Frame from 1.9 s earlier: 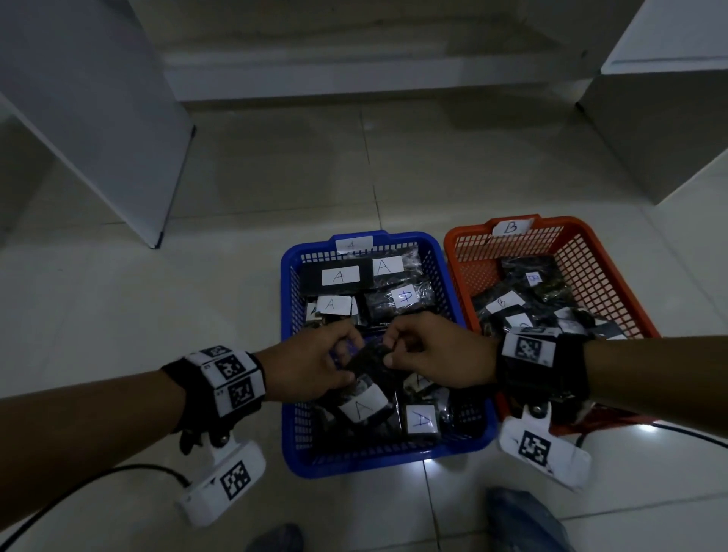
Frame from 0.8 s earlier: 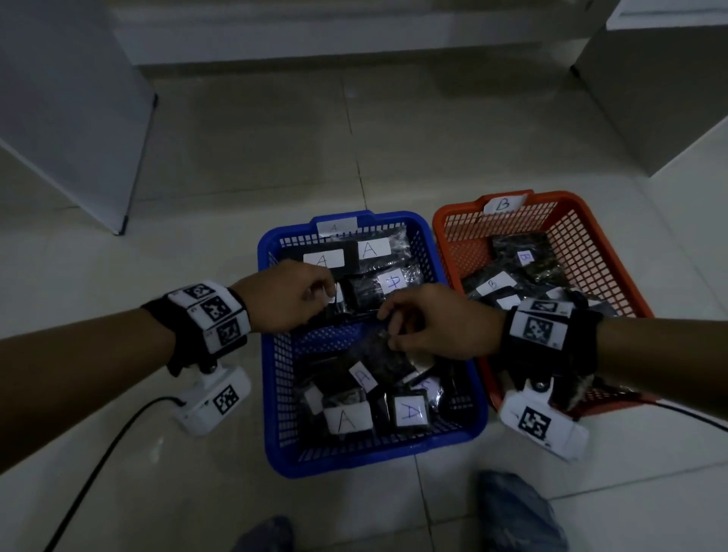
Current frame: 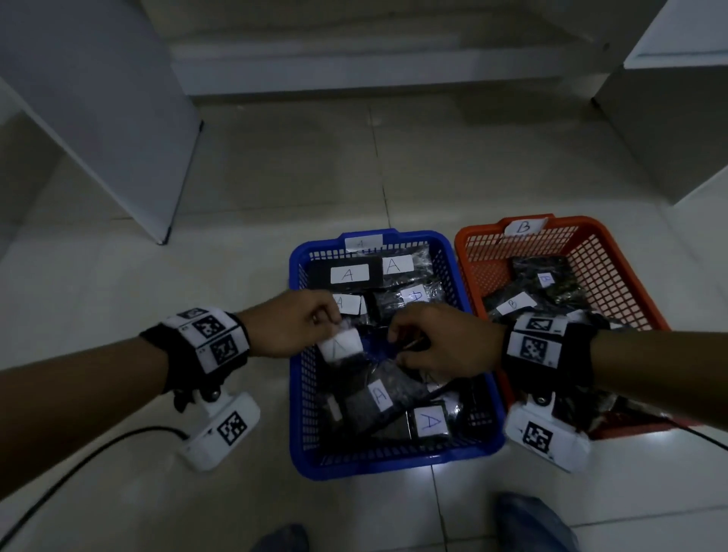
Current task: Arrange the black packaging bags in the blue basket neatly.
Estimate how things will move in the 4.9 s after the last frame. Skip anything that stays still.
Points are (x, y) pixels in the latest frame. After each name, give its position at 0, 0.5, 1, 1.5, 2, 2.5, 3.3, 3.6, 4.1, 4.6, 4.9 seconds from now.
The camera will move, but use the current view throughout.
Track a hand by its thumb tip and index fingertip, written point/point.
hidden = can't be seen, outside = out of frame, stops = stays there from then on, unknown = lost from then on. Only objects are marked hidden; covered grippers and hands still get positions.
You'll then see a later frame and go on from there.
small black bag with white A label: (340, 346) (325, 314) (324, 312) (327, 308) (332, 312) (333, 311) (331, 315) (329, 314) (328, 313) (323, 309) (323, 309)
left hand: (339, 322)/(338, 321) (341, 321)/(336, 302) (327, 332)/(330, 301) (332, 327)/(327, 305) (336, 336)/(337, 302) (334, 335)/(330, 306) (332, 330)/(335, 310) (329, 335)/(333, 309) (333, 333)/(333, 307) (349, 371)/(353, 357) (363, 396)/(365, 363)
right hand: (397, 356)/(389, 339) (358, 305)/(352, 277) (352, 318)/(344, 289) (362, 314)/(361, 295) (363, 313)/(363, 298) (358, 314)/(354, 295) (370, 314)/(372, 300) (362, 313)/(359, 294) (362, 309)/(362, 291) (419, 352)/(397, 333) (437, 395)/(402, 349)

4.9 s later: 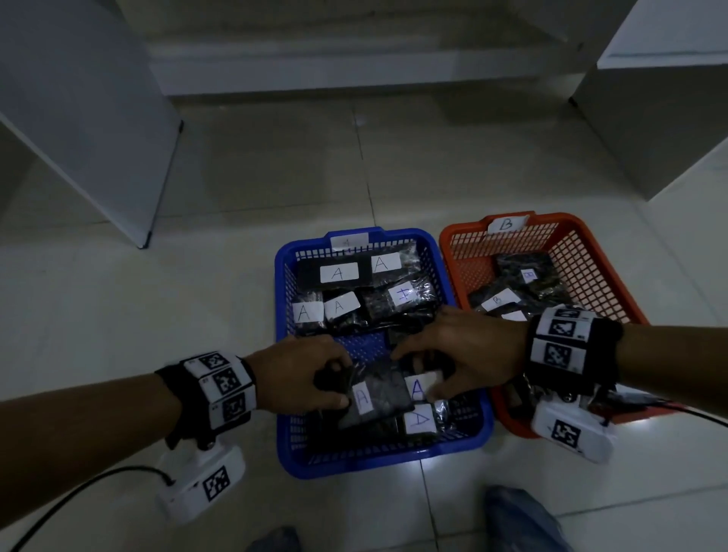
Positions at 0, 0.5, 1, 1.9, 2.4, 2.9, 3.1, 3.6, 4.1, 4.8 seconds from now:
large patterned black bag with narrow A label: (372, 394) (363, 401) (360, 398) (356, 398) (356, 398) (356, 398) (356, 398) (356, 398) (362, 405) (389, 323)
small shiny bag with wide blue A label: (423, 386) (405, 325) (396, 341) (427, 380) stops
small black bag with green A label: hidden hidden hidden hidden (356, 303) (375, 272) (384, 266) (392, 272) stops
left hand: (350, 397)/(352, 363) (338, 409)/(349, 379) (349, 408)/(337, 367) (323, 372)/(326, 371) (331, 318)/(327, 320) (306, 326)/(318, 300) (308, 329)/(320, 298) (308, 336)/(315, 303) (320, 379)/(336, 375) (335, 405)/(327, 388)
right hand: (424, 393)/(389, 348) (419, 340)/(404, 314) (410, 345)/(398, 327) (419, 386)/(417, 355) (366, 312)/(358, 298) (391, 286)/(384, 255) (400, 278)/(396, 251) (409, 275)/(403, 266) (379, 374)/(362, 361) (395, 298)/(387, 296)

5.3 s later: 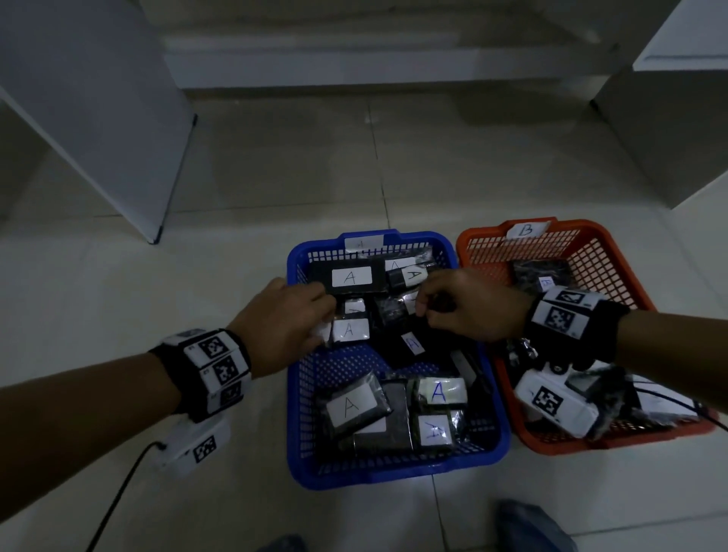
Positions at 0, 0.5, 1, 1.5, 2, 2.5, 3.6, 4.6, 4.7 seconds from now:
large patterned black bag with narrow A label: (411, 341) (417, 331) (372, 352) (362, 352) stops
small black pouch with white A label: (350, 330) (358, 318) (360, 317) (360, 314) (351, 316) stops
left hand: (321, 340)/(326, 321) (339, 335)/(336, 309) (344, 322)/(338, 306) (349, 316)/(344, 302) (371, 393)/(358, 377) (372, 410)/(360, 389) (368, 431)/(348, 397) (370, 418)/(364, 347) (372, 418)/(369, 346)
right hand: (428, 316)/(421, 316) (422, 301)/(418, 303) (398, 330)/(396, 334) (396, 356)/(382, 360) (413, 361)/(396, 363) (414, 364)/(396, 382) (407, 360)/(379, 359) (407, 370)/(382, 372) (401, 360)/(385, 364)

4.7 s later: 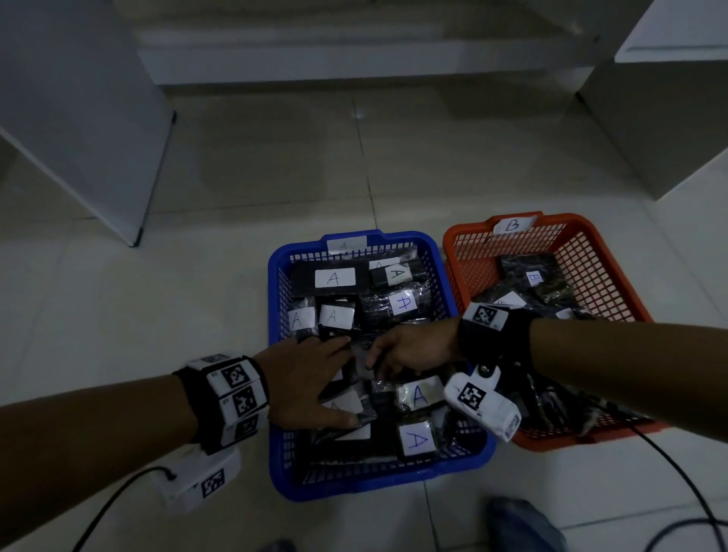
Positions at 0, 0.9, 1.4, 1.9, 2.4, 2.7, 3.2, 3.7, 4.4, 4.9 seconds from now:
glossy black bag with large A label: (347, 406) (344, 409) (342, 413) (346, 419) (335, 427) (335, 430) (349, 461) stops
large flat black bag with A label: (359, 437) (359, 437) (359, 437) (359, 437) (359, 437) (359, 437) (362, 383) (358, 361) (347, 376) (348, 378)
left hand: (359, 422)/(356, 347) (356, 436)/(338, 387) (352, 437)/(338, 401) (351, 441)/(338, 397) (339, 419)/(341, 394) (337, 396)/(340, 391) (321, 428)/(331, 419) (327, 404)/(342, 402) (342, 429)/(340, 407) (340, 435)/(347, 398)
right hand: (388, 361)/(373, 365) (404, 369)/(373, 371) (399, 376)/(370, 373) (387, 370)/(374, 378) (372, 383)/(381, 391) (381, 389)/(399, 390) (381, 340)/(380, 349) (386, 329)/(394, 349) (395, 364)/(379, 353) (391, 372)/(384, 379)

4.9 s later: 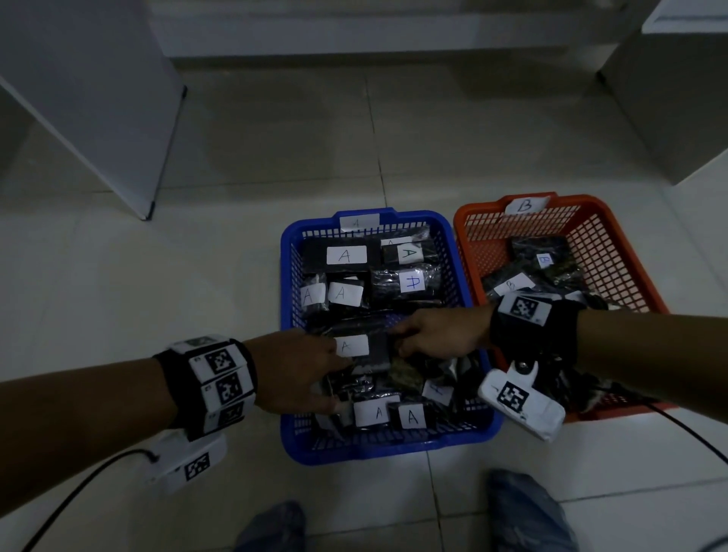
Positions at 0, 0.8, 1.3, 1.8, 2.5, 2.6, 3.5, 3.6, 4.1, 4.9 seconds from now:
small black bag with faint A label: hidden hidden hidden hidden hidden (326, 394) (335, 349) (336, 346) (339, 340) (341, 341)
left hand: (348, 403)/(354, 370) (346, 402)/(351, 365) (344, 400)/(350, 367) (341, 429)/(356, 389) (335, 411)/(343, 400) (338, 392)/(344, 383) (334, 351)/(339, 328) (338, 352)/(340, 329) (334, 375)/(327, 337) (335, 380)/(325, 340)
right hand: (398, 346)/(390, 353) (393, 360)/(404, 364) (397, 354)/(398, 363) (401, 364)/(383, 353) (377, 360)/(374, 365) (384, 350)/(372, 359) (397, 336)/(401, 347) (400, 337)/(403, 346) (403, 330)/(400, 335) (391, 315)/(407, 325)

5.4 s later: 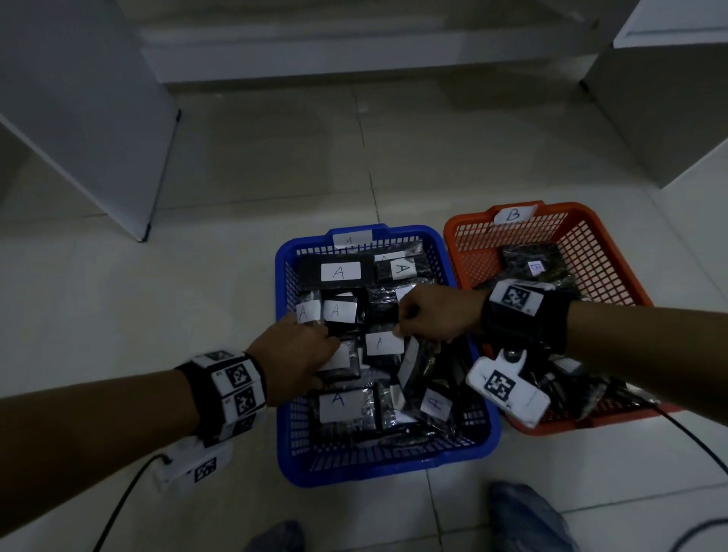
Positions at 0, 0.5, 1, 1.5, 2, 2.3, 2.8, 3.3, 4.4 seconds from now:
black wrapped packet with thin A label: (411, 363) (358, 376) (389, 344) (385, 349) (374, 363) (374, 363) hidden hidden hidden
left hand: (320, 380)/(323, 351) (323, 366)/(326, 348) (327, 375)/(333, 343) (334, 378)/(323, 349) (312, 343)/(317, 316) (313, 352)/(317, 313) (314, 371)/(324, 347) (310, 389)/(314, 352) (321, 382)/(332, 346)
right hand: (393, 326)/(410, 336) (352, 339)/(360, 350) (400, 321)/(402, 326) (394, 321)/(389, 322) (363, 328)/(340, 316) (368, 325)/(354, 321) (345, 329)/(351, 328) (415, 389)/(429, 350) (386, 340)/(393, 338)

